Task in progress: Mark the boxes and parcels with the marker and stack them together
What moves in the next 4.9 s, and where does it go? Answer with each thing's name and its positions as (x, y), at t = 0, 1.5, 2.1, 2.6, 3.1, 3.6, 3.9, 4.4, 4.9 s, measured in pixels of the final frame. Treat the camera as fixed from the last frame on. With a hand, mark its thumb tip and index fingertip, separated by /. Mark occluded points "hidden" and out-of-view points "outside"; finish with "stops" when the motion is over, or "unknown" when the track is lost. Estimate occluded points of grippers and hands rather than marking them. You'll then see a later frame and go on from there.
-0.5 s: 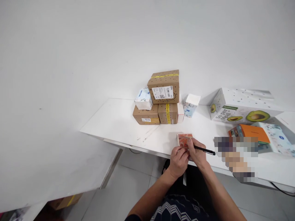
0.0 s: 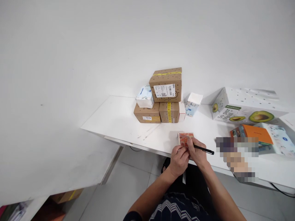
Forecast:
small orange box with patterned side: (186, 140) (189, 142) (189, 144) (187, 142) (184, 141) (182, 139) (189, 144) (189, 145) (187, 143)
smartphone with picture case: (236, 160) (231, 153) (235, 170) (199, 167) (194, 163) (202, 160) (226, 149) (229, 152) (235, 161)
right hand: (188, 138)/(186, 146) (223, 155)/(235, 149) (240, 166)/(227, 156) (204, 157)/(192, 159) (198, 153)/(185, 152) (207, 152)/(196, 150) (224, 154)/(224, 146) (222, 153)/(228, 147) (191, 149)/(191, 142)

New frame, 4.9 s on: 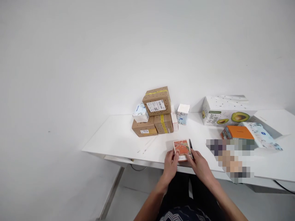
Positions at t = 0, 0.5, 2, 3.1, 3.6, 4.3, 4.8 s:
small orange box with patterned side: (182, 150) (179, 146) (183, 119) stops
orange box with colorful printed sides: (238, 135) (238, 135) (238, 135) (182, 153) (177, 150) (182, 149) (173, 151)
left hand: (177, 153)/(178, 149) (177, 155)/(171, 145) (182, 138)/(182, 134) (184, 163)/(170, 142) (183, 160)/(166, 142) (178, 161)/(168, 139) (169, 150)/(163, 139)
right hand: (187, 155)/(186, 149) (185, 154)/(185, 148) (214, 127)/(218, 119) (194, 145)/(186, 141) (183, 155)/(186, 136) (191, 145)/(180, 148) (189, 145)/(184, 141)

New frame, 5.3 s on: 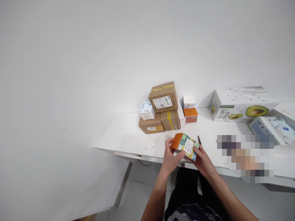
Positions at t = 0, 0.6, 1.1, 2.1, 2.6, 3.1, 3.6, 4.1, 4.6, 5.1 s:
orange box with colorful printed sides: (185, 146) (190, 152) (190, 151) (185, 148) (181, 146) (183, 145) (189, 151) (190, 148) stops
black marker pen: (200, 141) (200, 141) (200, 141) (200, 141) (200, 141) (202, 146) (201, 142) (203, 148) (203, 148) (202, 143)
left hand: (183, 151)/(174, 139) (188, 162)/(188, 147) (189, 162)/(178, 139) (182, 160)/(176, 139) (187, 151)/(179, 135) (181, 153)/(180, 135) (188, 166)/(182, 138) (193, 159)/(186, 136) (195, 158)/(186, 136) (191, 161)/(183, 137)
right hand: (194, 145)/(191, 140) (197, 148)/(192, 144) (195, 149)/(191, 143) (196, 155)/(195, 142) (196, 154)/(196, 148) (204, 156)/(204, 152) (199, 154)/(196, 150) (208, 154)/(206, 151) (208, 157)/(207, 153) (203, 148)/(200, 140)

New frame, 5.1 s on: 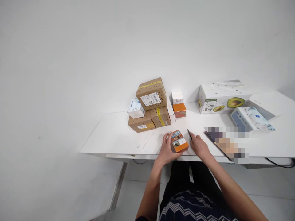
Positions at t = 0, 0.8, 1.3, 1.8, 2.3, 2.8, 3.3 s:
black marker pen: (190, 136) (212, 144) (193, 137) (189, 140) (192, 138) (192, 141) (189, 140)
left hand: (181, 154)/(173, 132) (184, 151)/(172, 131) (185, 150)/(170, 130) (183, 150)/(170, 130) (184, 150)/(170, 130) (183, 150)/(171, 130) (183, 147)/(170, 129)
right hand: (191, 141)/(189, 134) (205, 134)/(201, 138) (180, 137)/(180, 142) (177, 140)/(179, 145) (179, 137)/(182, 143) (194, 136)/(188, 131) (206, 140)/(206, 132)

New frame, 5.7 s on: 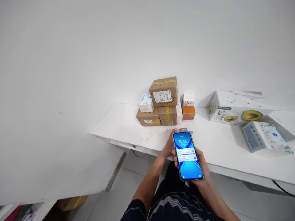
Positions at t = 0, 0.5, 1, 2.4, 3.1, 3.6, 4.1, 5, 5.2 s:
orange box with colorful printed sides: hidden (183, 139) (168, 136) (154, 130) stops
smartphone with picture case: (188, 155) (227, 156) hidden hidden (227, 152) stops
white and blue floral box: (267, 139) (267, 139) (267, 139) hidden (179, 144) (178, 143) stops
right hand: (191, 148)/(178, 145) (223, 150)/(225, 141) unknown

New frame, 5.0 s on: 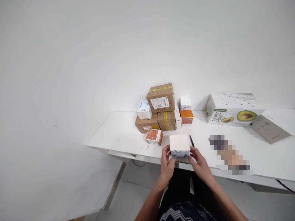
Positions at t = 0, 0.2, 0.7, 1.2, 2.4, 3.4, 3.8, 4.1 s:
black marker pen: (192, 141) (192, 141) (192, 141) (192, 141) (192, 141) (203, 141) (195, 138) (195, 138)
white and blue floral box: (179, 146) (179, 147) (181, 148) (185, 155) (182, 149) (187, 146) (185, 146) (184, 146)
left hand: (174, 157)/(170, 147) (167, 150)/(167, 143) (175, 155)/(172, 147) (177, 161)/(172, 150) (172, 155)/(173, 154) (192, 155)/(193, 148) (191, 155)/(194, 147) (191, 154)/(195, 147)
right hand: (188, 155)/(187, 147) (192, 152)/(190, 145) (192, 153)/(191, 148) (192, 160)/(195, 146) (197, 146)/(197, 143) (201, 137)/(200, 137) (186, 137)/(188, 137) (186, 137)/(185, 139)

